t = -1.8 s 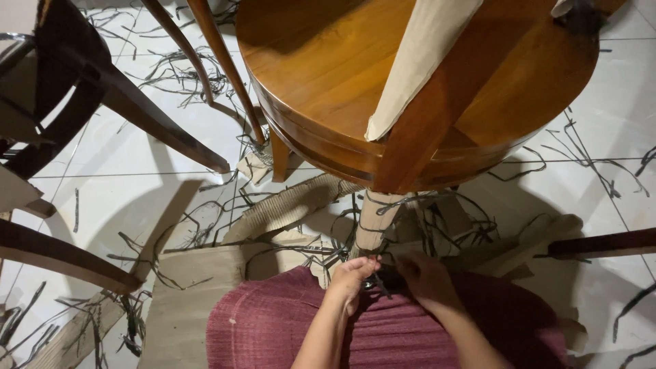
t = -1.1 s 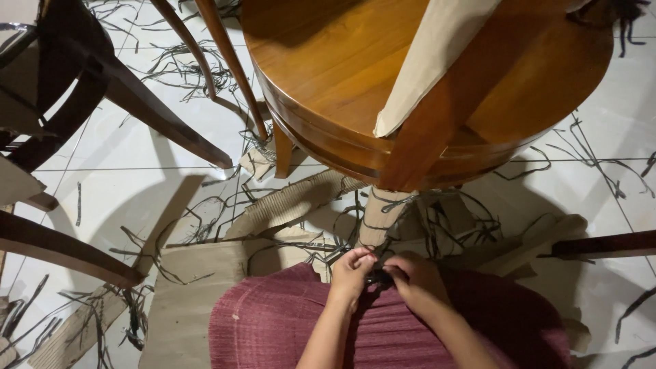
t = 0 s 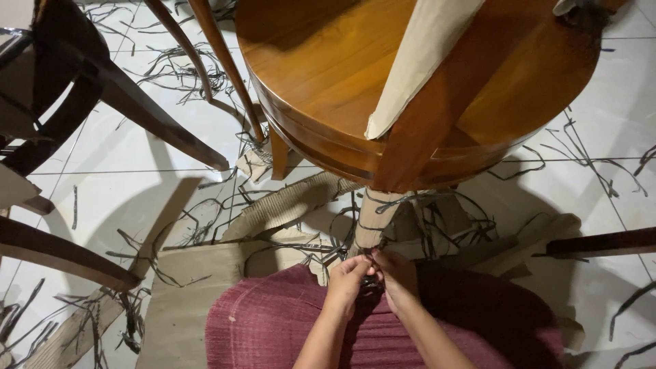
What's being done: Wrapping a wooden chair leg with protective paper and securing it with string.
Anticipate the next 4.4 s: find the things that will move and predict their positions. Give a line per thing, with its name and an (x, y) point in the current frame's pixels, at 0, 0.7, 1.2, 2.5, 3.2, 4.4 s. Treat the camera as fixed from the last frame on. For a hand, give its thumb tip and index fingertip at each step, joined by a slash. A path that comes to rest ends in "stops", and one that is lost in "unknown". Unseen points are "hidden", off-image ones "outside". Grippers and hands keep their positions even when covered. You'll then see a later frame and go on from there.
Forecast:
left hand: (371, 262)/(372, 268) (376, 264)/(377, 266) (373, 264)/(376, 264) (372, 258)/(376, 253) (375, 254)/(376, 248) (372, 259)/(376, 264)
right hand: (374, 251)/(376, 265) (373, 252)/(375, 261) (376, 260)/(377, 269) (392, 243)/(390, 249) (382, 263)/(381, 265) (373, 252)/(372, 259)

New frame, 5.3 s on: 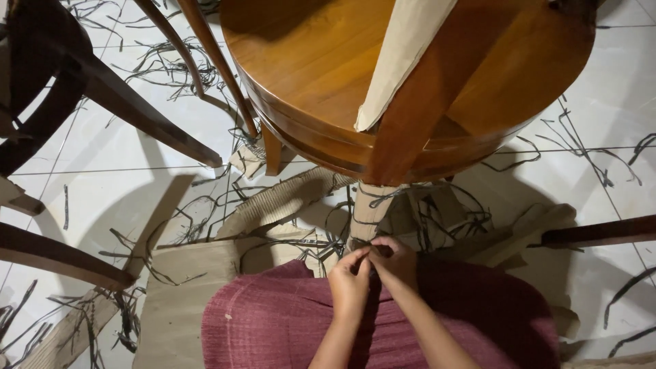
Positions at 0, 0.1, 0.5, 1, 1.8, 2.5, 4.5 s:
black string: (369, 248) (369, 248) (367, 247) (368, 252) (365, 254) (361, 248) (347, 271)
left hand: (365, 260)/(369, 249) (365, 260)/(366, 250) (367, 259)/(370, 248) (365, 262)/(372, 246) (354, 258)/(349, 252) (354, 252)/(355, 248) unknown
right hand: (371, 250)/(372, 246) (373, 251)/(373, 244) (374, 251)/(369, 245) (372, 250)/(370, 258) (376, 237)/(377, 247) (370, 236)/(363, 237) (354, 262)/(359, 269)

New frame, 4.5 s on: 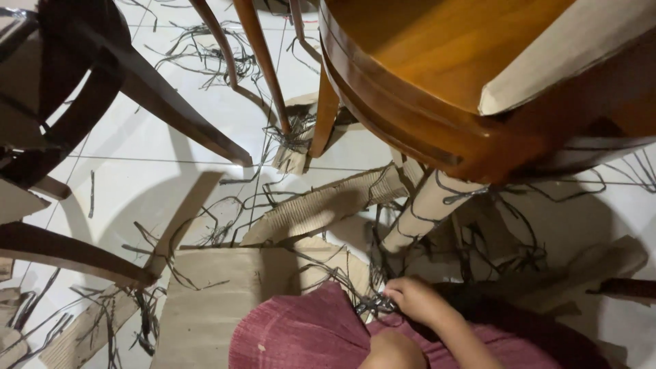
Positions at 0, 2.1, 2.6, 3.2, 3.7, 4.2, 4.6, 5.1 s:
black string: (377, 299) (370, 275) (421, 230) (402, 243) (410, 252) (408, 252) stops
right hand: (385, 291)/(390, 298) (374, 266)/(371, 263) (459, 223)/(456, 220) (411, 228)/(417, 236) (422, 263)/(417, 269) (412, 275)/(405, 288) (412, 261)/(408, 256) (405, 259)/(405, 259)

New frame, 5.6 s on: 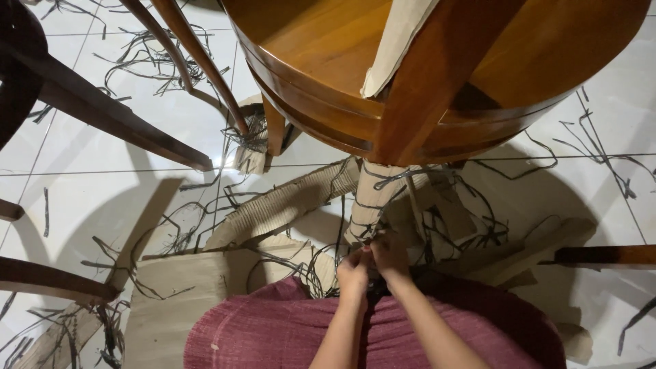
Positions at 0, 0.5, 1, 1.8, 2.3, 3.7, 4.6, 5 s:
left hand: (368, 251)/(372, 248) (369, 252)/(372, 247) (356, 243)/(355, 238) (362, 247)/(366, 252) (350, 242)/(354, 247) (373, 244)/(369, 240) (368, 243)/(369, 244) (364, 242)/(363, 242)
right hand: (376, 242)/(372, 243) (376, 245)/(373, 258) (375, 249)/(378, 244) (370, 250)/(375, 246) (375, 234)/(379, 235) (376, 241)/(373, 238) stops

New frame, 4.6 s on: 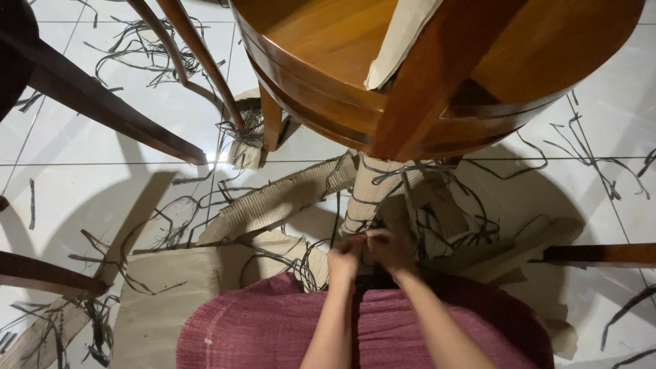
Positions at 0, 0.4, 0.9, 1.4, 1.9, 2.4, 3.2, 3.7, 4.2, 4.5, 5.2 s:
right hand: (367, 240)/(368, 233) (363, 238)/(366, 231) (369, 240)/(375, 233) (369, 241)/(372, 235) (375, 234)/(375, 234) (370, 239)/(371, 234) (369, 234)/(366, 234) (373, 235)/(365, 237) (366, 235)/(364, 241) (373, 240)/(372, 252) (367, 248)/(375, 250)

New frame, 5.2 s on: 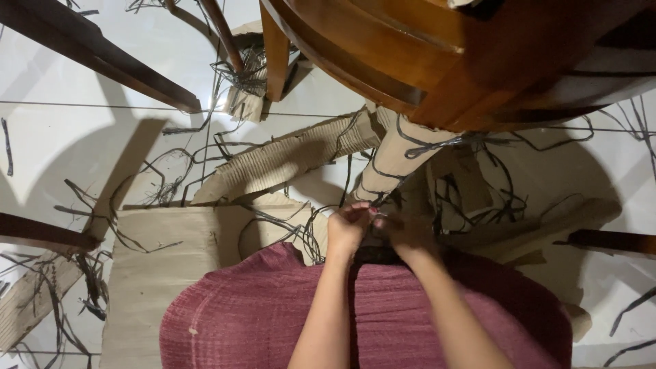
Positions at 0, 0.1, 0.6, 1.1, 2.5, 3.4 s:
right hand: (377, 221)/(384, 222) (384, 213)/(394, 212) (375, 213)/(377, 206) (374, 211)/(375, 206) (374, 213)/(377, 202) (384, 207)/(385, 200)

